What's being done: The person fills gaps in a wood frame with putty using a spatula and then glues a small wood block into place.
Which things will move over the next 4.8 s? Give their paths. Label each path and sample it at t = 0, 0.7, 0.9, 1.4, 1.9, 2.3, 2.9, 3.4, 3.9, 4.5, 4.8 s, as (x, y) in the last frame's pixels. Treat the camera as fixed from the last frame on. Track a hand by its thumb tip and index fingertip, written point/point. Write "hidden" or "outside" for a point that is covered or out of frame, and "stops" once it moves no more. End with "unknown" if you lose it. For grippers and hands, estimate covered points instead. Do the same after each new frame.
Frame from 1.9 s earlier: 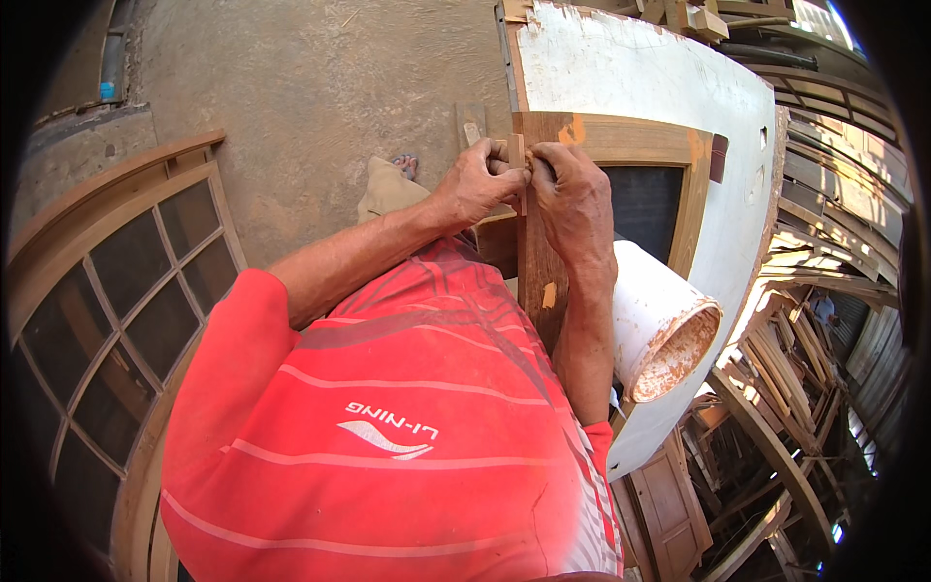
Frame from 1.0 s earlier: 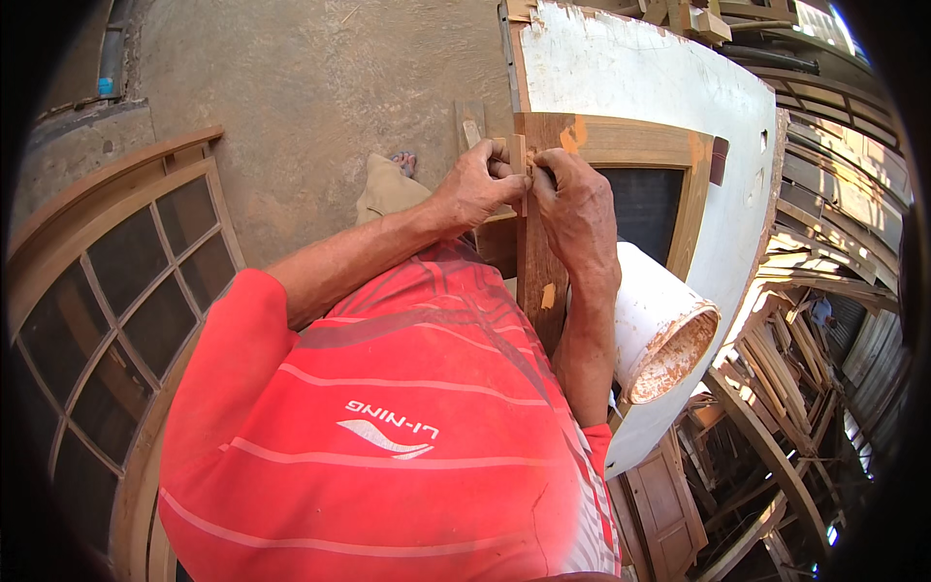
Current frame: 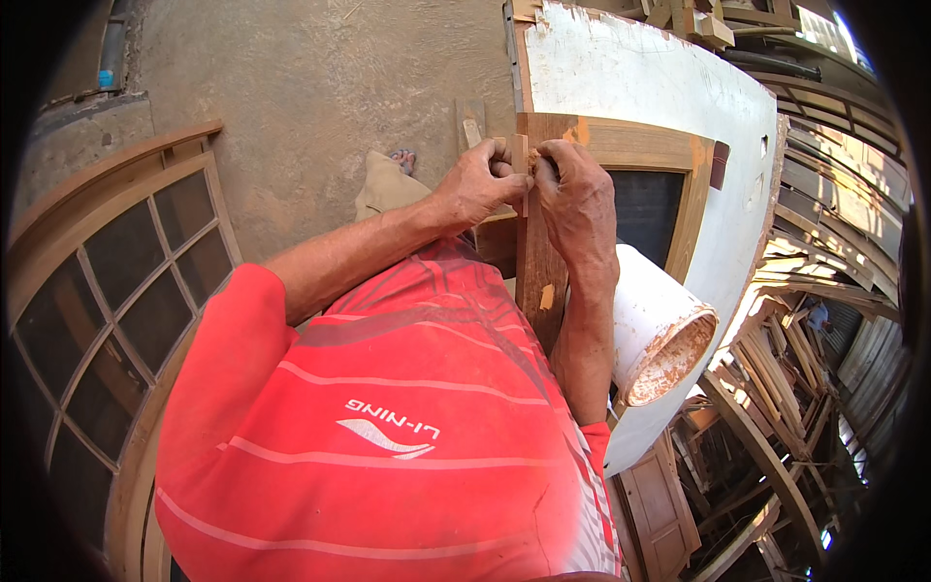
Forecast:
left hand: (533, 184)/(519, 165) (526, 180)/(516, 164) (525, 180)/(512, 163) (528, 179)/(513, 161) (514, 174)/(494, 142) (514, 174)/(498, 150) (517, 172)/(501, 151) (516, 166)/(502, 146) (530, 183)/(514, 166) stops
right hand: (543, 162)/(546, 151) (524, 190)/(547, 150) (506, 205)/(542, 154) (501, 209)/(554, 158) (686, 334)/(689, 327) (608, 314)/(615, 274) (613, 307)/(622, 276) (679, 374)/(689, 368) (554, 197)/(560, 198) (537, 183)/(541, 182) (537, 183)/(546, 185)

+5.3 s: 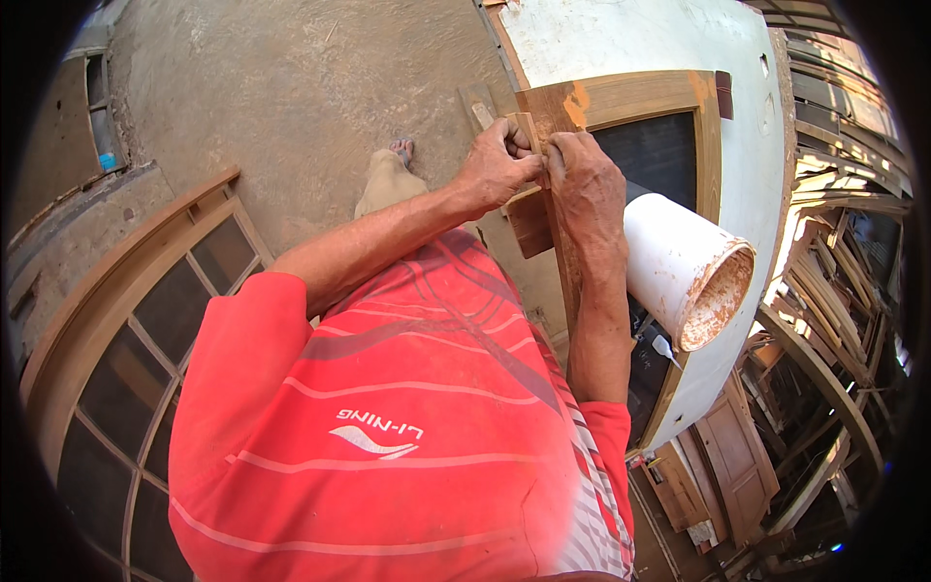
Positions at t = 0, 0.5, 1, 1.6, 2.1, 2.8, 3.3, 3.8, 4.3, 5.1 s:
putty knife with yellow handle: (637, 338) (637, 338) (637, 338) (637, 338) (637, 338) (637, 338) (633, 340) (607, 369) (506, 268) (530, 159)
left hand: (551, 161)/(528, 146) (552, 161)/(527, 149) (547, 161)/(526, 150) (534, 155)/(517, 141) (501, 127)/(587, 97) (494, 118)/(585, 120) (487, 104)/(581, 114) (496, 104)/(581, 112) (509, 132)/(589, 129) (512, 142)/(601, 114)
right hand: (551, 152)/(559, 153) (553, 145)/(555, 139) (560, 178)/(570, 159) (539, 168)/(555, 167) (535, 177)/(554, 175) (525, 171)/(542, 167) (625, 346)/(637, 348) (593, 376)/(594, 361) (470, 267)/(503, 271) (478, 169)/(521, 169)

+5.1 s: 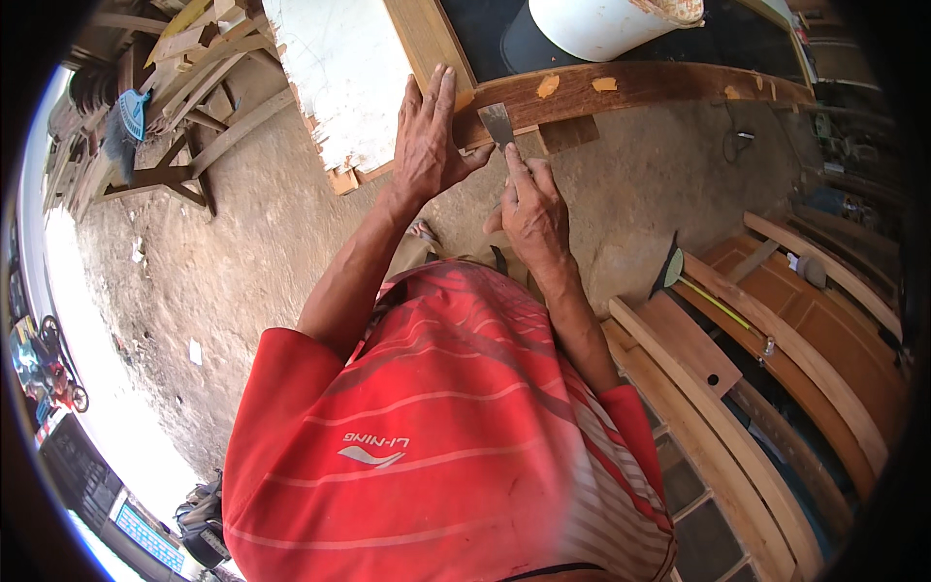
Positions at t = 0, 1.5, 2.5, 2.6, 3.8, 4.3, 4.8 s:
putty knife with yellow handle: (503, 138) (491, 128) (487, 130) (490, 129) (498, 129) (550, 141) (554, 133)
left hand: (484, 146)/(450, 70) (490, 149)/(450, 71) (491, 151)/(455, 73) (491, 150)/(455, 73) (483, 148)/(450, 71) (481, 149)/(461, 82) (480, 146)/(465, 85)
right hand: (512, 184)/(513, 145) (496, 182)/(494, 143) (498, 184)/(490, 144) (499, 184)/(491, 144) (503, 182)/(501, 140) (522, 150)/(532, 144) (522, 124)/(522, 132)

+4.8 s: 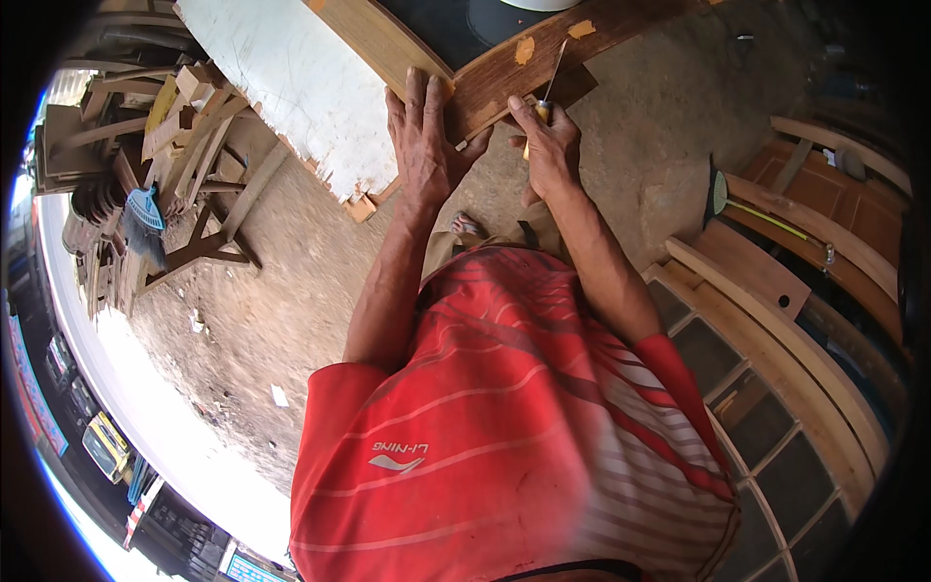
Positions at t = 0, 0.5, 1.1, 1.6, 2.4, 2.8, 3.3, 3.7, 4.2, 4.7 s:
putty knife with yellow handle: (547, 96) (546, 95) (545, 95) (492, 101) (489, 104) (477, 115) (470, 125) (486, 113) (496, 104) (497, 102)
left hand: (482, 131)/(442, 79) (481, 132)/(440, 79) (481, 133)/(441, 79) (483, 136)/(422, 74) stops
right hand: (512, 97)/(518, 104) (510, 98)/(515, 105) (509, 96)/(516, 108) (512, 141)/(509, 105) (501, 154)/(493, 112) (494, 158)/(480, 121) (494, 168)/(474, 131) (505, 161)/(487, 121) (513, 159)/(498, 118) (514, 155)/(501, 111)

